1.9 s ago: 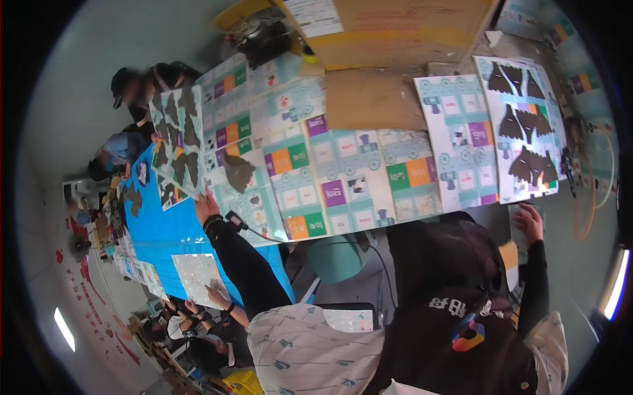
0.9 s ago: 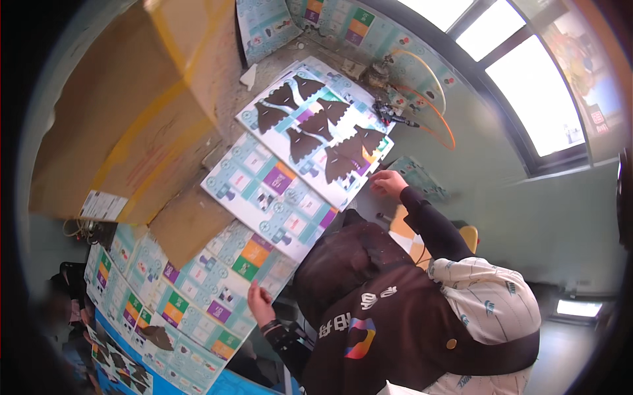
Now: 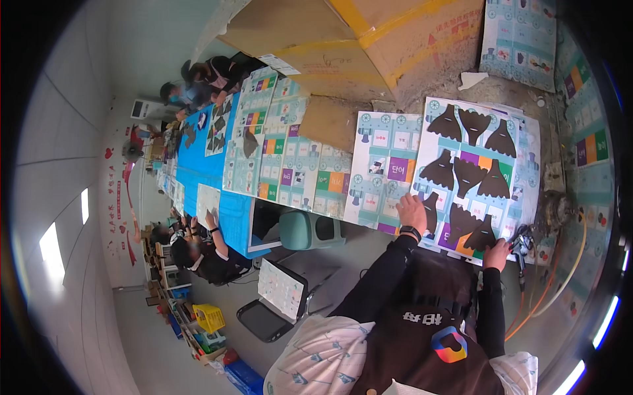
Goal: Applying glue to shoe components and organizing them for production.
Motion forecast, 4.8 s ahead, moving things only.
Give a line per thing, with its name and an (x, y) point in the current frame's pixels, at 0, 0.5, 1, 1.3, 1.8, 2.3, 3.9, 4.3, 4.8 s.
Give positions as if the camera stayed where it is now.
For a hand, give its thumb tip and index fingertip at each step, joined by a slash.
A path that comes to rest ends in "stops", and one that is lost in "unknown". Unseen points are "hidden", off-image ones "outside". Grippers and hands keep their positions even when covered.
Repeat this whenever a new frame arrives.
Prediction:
glue spray gun with hoses: (522, 242) (522, 242) (522, 242) (515, 242) (486, 243) (484, 238) (468, 244) (459, 239) (440, 227)
left hand: (423, 205)/(421, 204) (460, 222)/(455, 216) (457, 216)/(462, 203) (465, 230)/(484, 212) (463, 227)/(484, 212) (464, 226)/(485, 215) (434, 221)/(448, 213) (427, 219)/(439, 203) (413, 218)/(432, 202)
right hand: (488, 248)/(498, 242) (486, 247)/(494, 248) (500, 245)/(507, 238) (517, 260)/(525, 243) (486, 255)/(489, 249) (486, 246)/(487, 241) (462, 251)/(465, 241) (451, 248)/(453, 242) (433, 230)/(439, 225)

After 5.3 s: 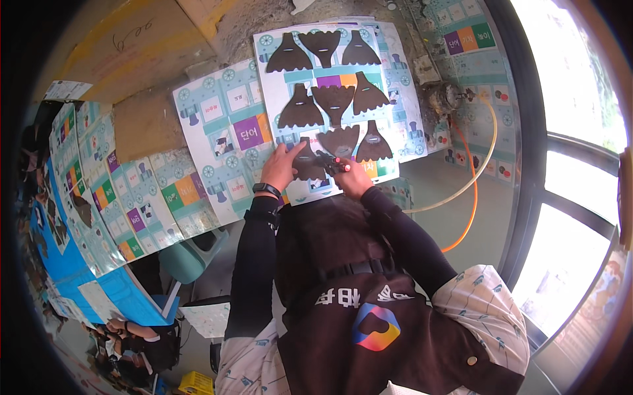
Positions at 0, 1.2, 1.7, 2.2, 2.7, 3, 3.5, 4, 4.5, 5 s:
glue spray gun with hoses: (331, 163) (384, 96) (387, 95) (363, 118) (353, 119) (364, 118) (340, 118) (311, 110) (325, 113) (397, 69)
left hand: (290, 171)/(303, 144) (348, 111)/(352, 83) (348, 109)/(353, 82) (315, 117)/(325, 98) (316, 116)/(326, 96) (316, 116)/(326, 96) (286, 120)/(296, 98) (282, 127)/(296, 102) (282, 127)/(297, 101) (326, 68)/(328, 51)
right hand: (331, 174)/(332, 167) (388, 111)/(385, 110) (390, 109)/(386, 109) (363, 134)/(361, 129) (358, 131)/(356, 133) (365, 128)/(364, 132) (341, 132)/(338, 128) (313, 118)/(315, 118) (323, 123)/(325, 123) (397, 83)/(390, 82)

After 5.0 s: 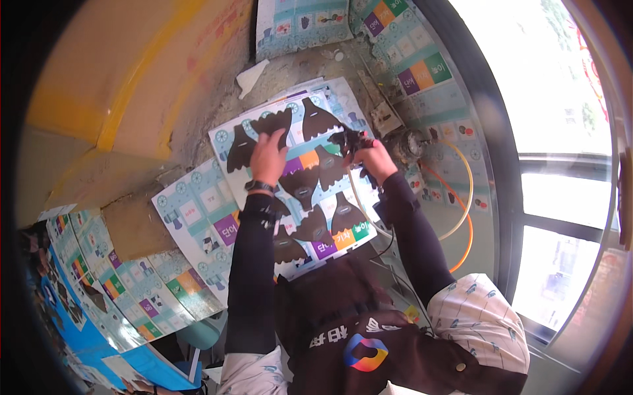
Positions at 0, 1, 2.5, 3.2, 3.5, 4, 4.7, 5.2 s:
glue spray gun with hoses: (351, 141) (340, 112) (299, 129) (252, 138) (263, 143) (302, 153) (397, 195) (397, 195)
left hand: (284, 151)/(282, 133) (302, 136)/(303, 110) (260, 147)/(261, 128) (239, 169)/(237, 137) (239, 170)/(237, 137) (236, 172)/(226, 155) (274, 267)/(261, 265) (276, 268)/(271, 259)
right hand: (353, 157)/(347, 156) (340, 125)/(339, 130) (302, 143)/(303, 148) (259, 152)/(263, 159) (266, 158)/(271, 163) (305, 170)/(305, 164) (367, 218)/(375, 205) (365, 217)/(366, 209)

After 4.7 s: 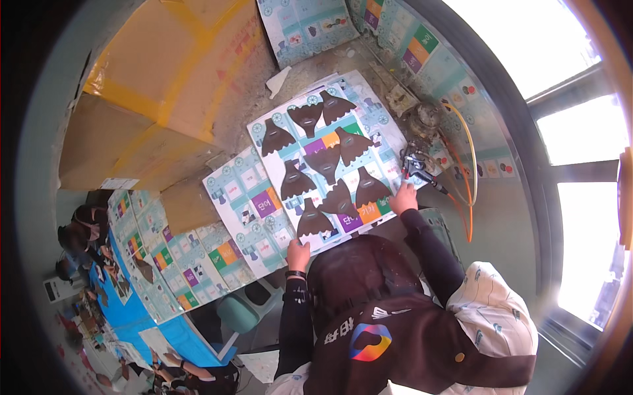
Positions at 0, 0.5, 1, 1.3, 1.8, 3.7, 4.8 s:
printed sheet with dark shoe pieces: (323, 163) (325, 161) (297, 179) (234, 226) (151, 230) (142, 223) (142, 223)
left hand: (309, 242)/(299, 241) (307, 240)/(305, 233) (294, 260)/(292, 254) (264, 290)/(263, 286) (195, 270)/(192, 268) (294, 316)/(292, 314) (283, 278)/(282, 274)
right hand: (396, 195)/(403, 181) (396, 195)/(398, 188) (384, 206)/(380, 195) (321, 224)/(315, 216) (275, 225)/(271, 216) outside unknown

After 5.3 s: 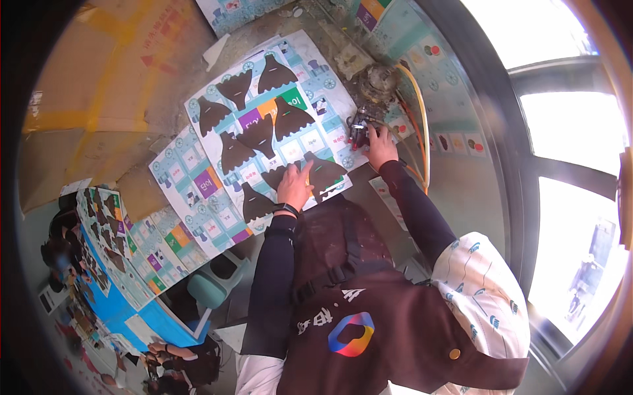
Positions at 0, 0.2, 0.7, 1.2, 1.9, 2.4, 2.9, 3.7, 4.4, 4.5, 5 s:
glue spray gun with hoses: (360, 128) (362, 129) (336, 175) (336, 176) (334, 181) (310, 188) (316, 190) (278, 197) (283, 195) (276, 199) (319, 115)
left hand: (311, 188)/(309, 163) (312, 186)/(310, 157) (314, 187)/(313, 157) (314, 187)/(313, 156) (299, 183)/(298, 163) (277, 195)/(281, 177) (277, 195)/(282, 177) (253, 210)/(252, 185) (255, 209)/(253, 185) (255, 210)/(253, 186) (284, 133)/(280, 107)
right hand: (368, 151)/(372, 129) (369, 146)/(369, 126) (344, 188)/(344, 180) (345, 189)/(346, 186) (340, 196)/(336, 190) (312, 199)/(313, 193) (317, 201)/(319, 194) (275, 207)/(280, 200) (280, 207)/(283, 197) (276, 209)/(279, 200) (315, 131)/(317, 130)

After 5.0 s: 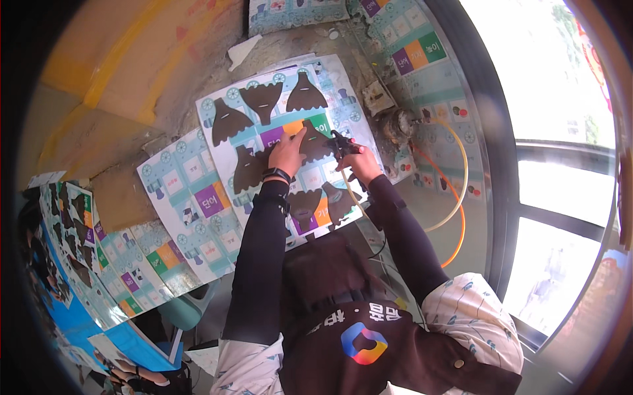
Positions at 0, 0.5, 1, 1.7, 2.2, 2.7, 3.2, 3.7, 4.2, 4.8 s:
glue spray gun with hoses: (342, 146) (330, 143) (333, 141) (301, 167) (309, 164) (265, 164) (262, 166) (269, 161) (340, 88) (321, 88)
left hand: (300, 157)/(302, 130) (300, 160)/(302, 131) (297, 157)/(299, 131) (267, 172)/(271, 156) (268, 172)/(271, 156) (242, 181)/(241, 151) (242, 180)/(242, 151) (242, 179)/(241, 152) (291, 109)/(293, 83) (288, 111)/(297, 87)
right hand: (342, 163)/(341, 161) (333, 153)/(332, 159) (335, 154)/(332, 156) (304, 176)/(304, 180) (310, 175)/(312, 179) (268, 177)/(268, 174) (268, 177)/(271, 178) (275, 173)/(273, 172) (341, 103)/(337, 103) (323, 101)/(321, 105)

